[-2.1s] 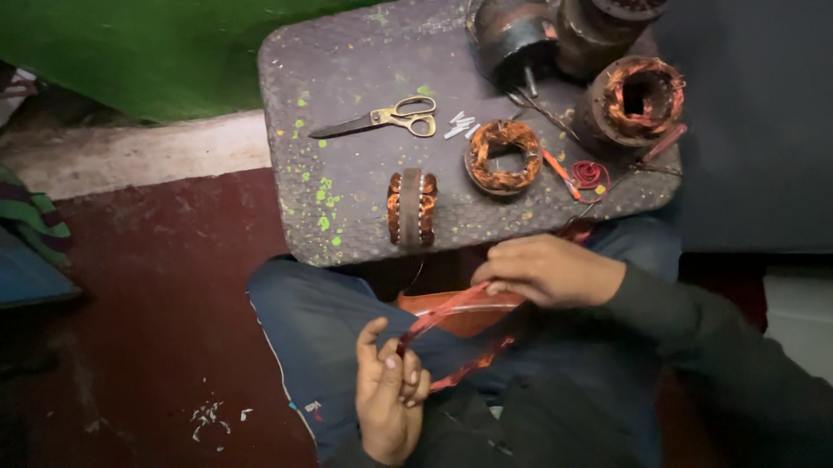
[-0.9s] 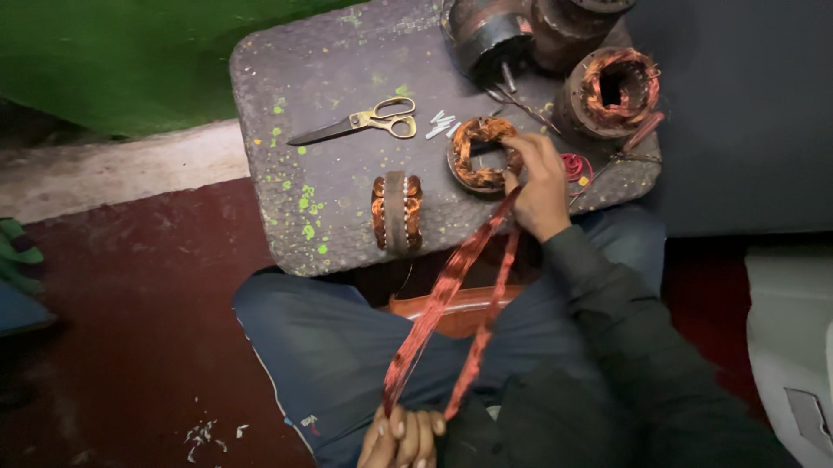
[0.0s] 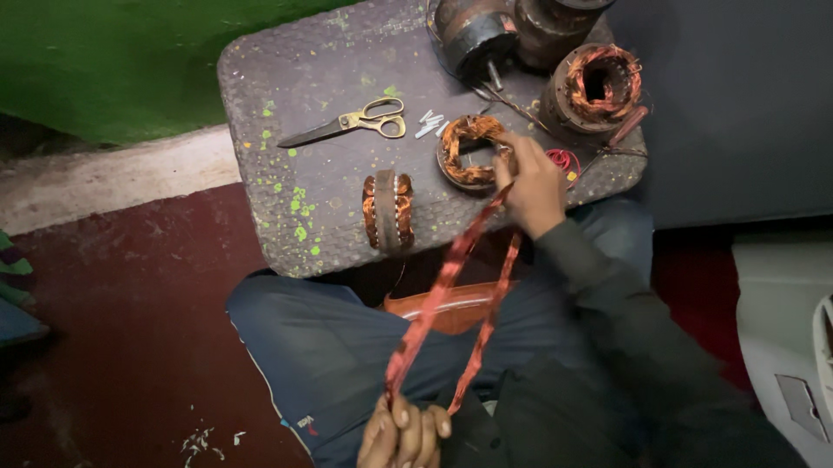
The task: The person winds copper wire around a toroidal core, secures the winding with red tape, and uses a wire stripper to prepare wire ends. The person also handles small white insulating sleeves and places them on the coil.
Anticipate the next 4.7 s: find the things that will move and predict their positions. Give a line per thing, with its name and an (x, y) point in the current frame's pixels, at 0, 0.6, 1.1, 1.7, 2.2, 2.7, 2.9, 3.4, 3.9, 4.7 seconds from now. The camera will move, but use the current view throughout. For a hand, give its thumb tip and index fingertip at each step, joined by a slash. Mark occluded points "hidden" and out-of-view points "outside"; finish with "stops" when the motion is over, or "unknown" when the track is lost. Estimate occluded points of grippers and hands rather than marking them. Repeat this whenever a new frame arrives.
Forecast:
long loop of copper wire: (458, 302) (464, 288) (475, 277) (479, 283) (475, 291) (459, 291) (468, 315) (496, 325) stops
left hand: (379, 415)/(403, 416) (394, 382)/(415, 387) (414, 357)/(433, 365) (413, 361)/(443, 363) (403, 363)/(441, 371) (375, 363)/(407, 385) (363, 371)/(396, 404) (370, 375)/(392, 414) (359, 372)/(394, 393) (340, 376)/(396, 366)
right hand: (495, 162)/(499, 143) (510, 189)/(509, 138) (493, 451)/(496, 427) (471, 460)/(456, 444) (471, 461)/(449, 448) outside (543, 399)/(527, 385) (591, 269)/(593, 255) (596, 273)/(587, 276) (641, 285)/(624, 287)

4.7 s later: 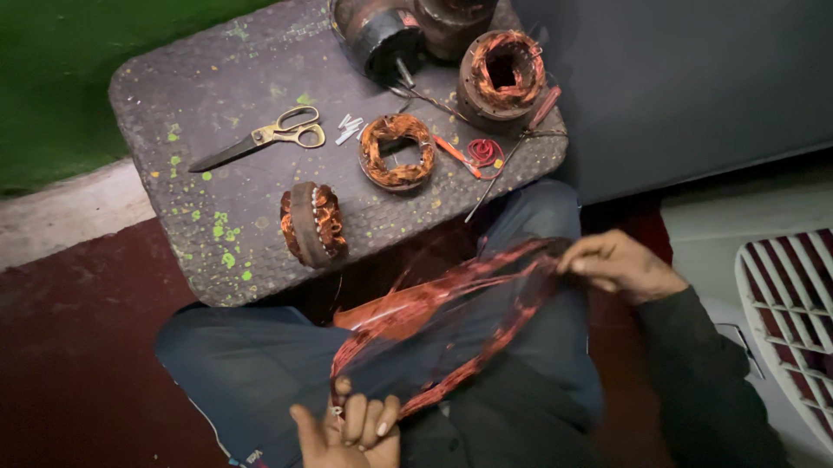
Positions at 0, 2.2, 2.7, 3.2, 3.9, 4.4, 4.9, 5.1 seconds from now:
long loop of copper wire: (445, 328) (405, 340) (384, 368) (438, 326) (470, 325) (472, 336) (464, 309) (470, 308)
left hand: (289, 407)/(346, 385) (291, 403)/(320, 401) (215, 420)/(252, 418) (287, 350)/(312, 376) (342, 338)/(363, 371) (358, 345)/(380, 374) (379, 347)/(395, 362) (379, 349)/(388, 379)
right hand: (579, 261)/(565, 265) (686, 411)/(685, 350) (444, 417)/(434, 386) (468, 373)/(464, 351) (512, 361)/(492, 315) (399, 349)/(360, 321) (409, 333)/(378, 314) (414, 320)/(398, 302)

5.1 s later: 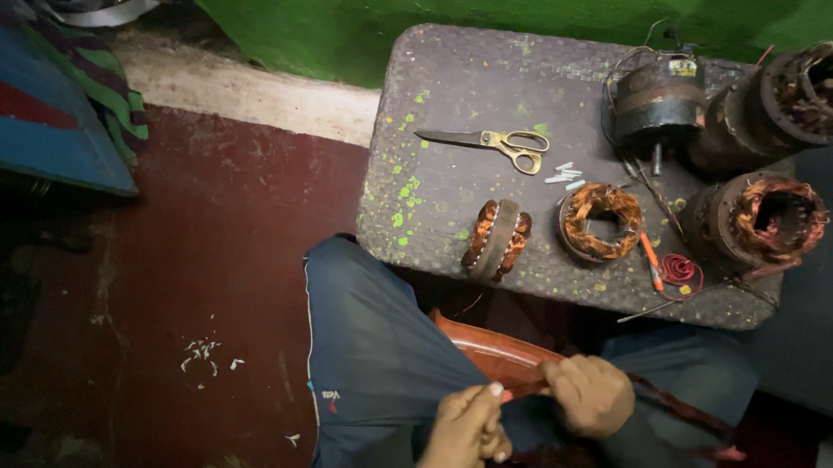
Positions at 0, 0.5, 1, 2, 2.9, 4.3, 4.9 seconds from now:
long loop of copper wire: (618, 413) (609, 412) (629, 398) (696, 407) (679, 409) (629, 364) (646, 323)
left hand: (495, 384)/(489, 416) (484, 378)/(476, 413) (507, 354)/(511, 385) (557, 404)/(578, 384) (576, 440)/(571, 441) (490, 381)/(510, 392) (505, 330)/(524, 351)
right hand: (550, 384)/(548, 359) (585, 371)/(580, 350) (543, 417)/(547, 389) (591, 403)/(586, 362) (653, 425)/(665, 406) (748, 310)/(746, 299) (564, 360)/(563, 331)

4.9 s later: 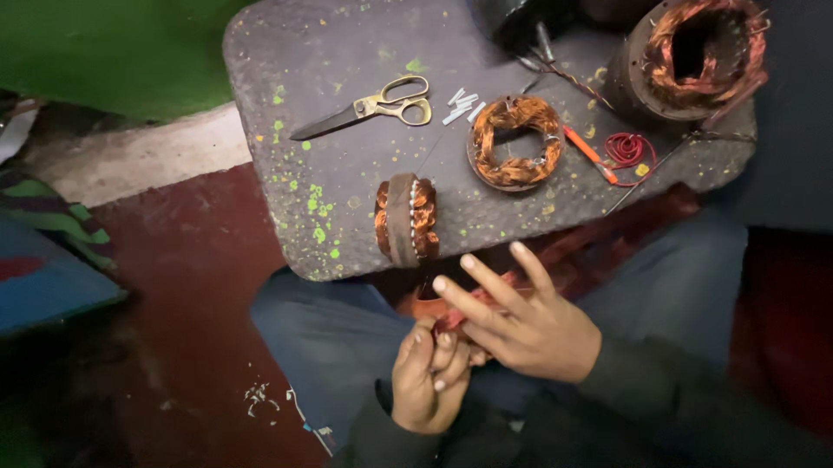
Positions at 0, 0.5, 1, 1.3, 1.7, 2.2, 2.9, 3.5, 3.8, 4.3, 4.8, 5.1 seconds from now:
long loop of copper wire: (562, 257) (618, 224) (531, 219) (445, 229) (363, 239) (369, 244) (368, 245) (357, 243) stops
narrow copper-wound stator with white slot liners: (406, 220) (406, 220) (406, 220) (406, 220) (406, 220) (397, 223) (395, 223) (394, 228) (391, 226) stops
left hand: (415, 327)/(444, 339) (332, 266)/(349, 262) (377, 224)/(379, 210) (325, 222)/(322, 213) (311, 229)/(296, 201) (387, 228)/(388, 205) (389, 221)/(392, 200) (374, 222)/(378, 209) (387, 229)/(384, 211) (379, 222)/(378, 204) (385, 229)/(378, 216) (383, 223)/(383, 208)
right hand: (474, 344)/(464, 312) (522, 260)/(522, 232) (438, 232)/(446, 225) (461, 232)/(460, 223) (438, 244)/(443, 237) (454, 242)/(437, 225) (429, 222)/(433, 211) (436, 229)/(431, 217) (428, 227)/(433, 217) (428, 229)/(429, 219) (423, 227)/(429, 214) (421, 227)/(425, 211)

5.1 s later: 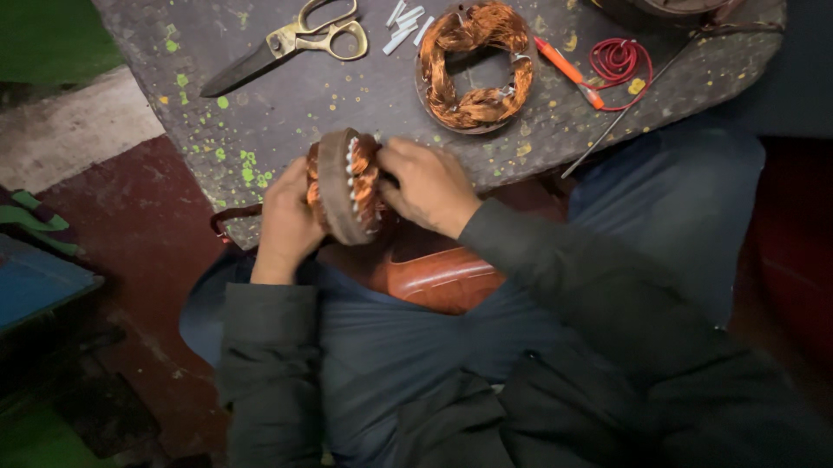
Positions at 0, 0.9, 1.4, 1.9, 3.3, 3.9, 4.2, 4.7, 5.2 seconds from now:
long loop of copper wire: (312, 214) (310, 223) (318, 218) (323, 217) (330, 204) (334, 211) stops
small white insulating sleeve: (396, 13) (396, 13) (396, 13) (396, 13) (396, 13) outside (496, 184) (496, 318) (484, 323)
left hand: (337, 188)/(333, 170) (331, 196)/(321, 173) (336, 185)/(321, 163) (345, 176)/(341, 147) (314, 178)/(309, 140) (279, 187)/(252, 148) (349, 273)/(304, 258) (480, 337)/(473, 318) (470, 339)/(467, 327)
right hand: (382, 186)/(384, 166) (407, 193)/(383, 179) (405, 194)/(380, 182) (417, 193)/(395, 182) (389, 3)/outside (387, 7)/outside (491, 198)/(489, 156) (501, 330)/(505, 312) (486, 344)/(489, 322)

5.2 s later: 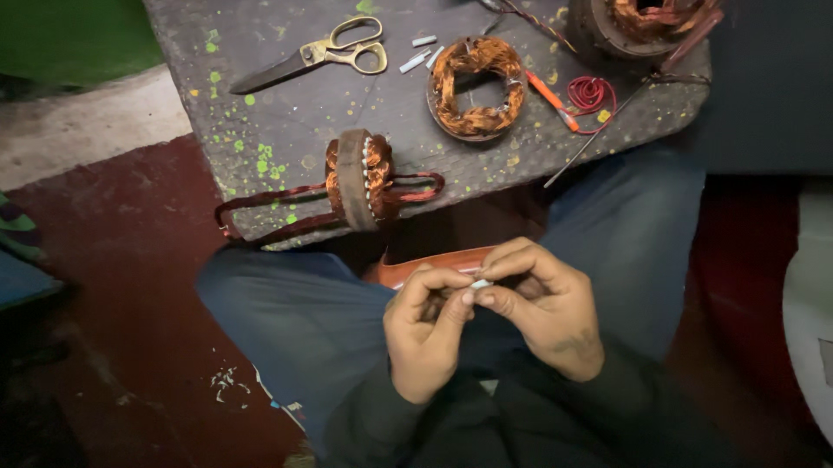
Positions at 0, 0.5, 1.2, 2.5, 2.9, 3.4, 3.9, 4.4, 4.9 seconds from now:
small white insulating sleeve: (480, 285) (481, 261) (478, 286) (483, 300) (491, 298) (501, 310) (492, 313) (499, 288) (491, 298)
left hand: (470, 291)/(468, 281) (477, 288)/(471, 254) (467, 292)/(462, 288) (480, 300)/(482, 287) (483, 300)/(486, 286) (482, 308)/(483, 298) (482, 307)/(482, 298) (487, 302)/(482, 278) (477, 301)/(474, 287)
right hand: (484, 296)/(488, 277) (493, 261)/(494, 251) (486, 288)/(484, 278) (486, 300)/(496, 295) (494, 309)/(500, 296) (501, 314)/(499, 299) (505, 311)/(504, 302) (505, 295)/(504, 273) (498, 303)/(497, 283)

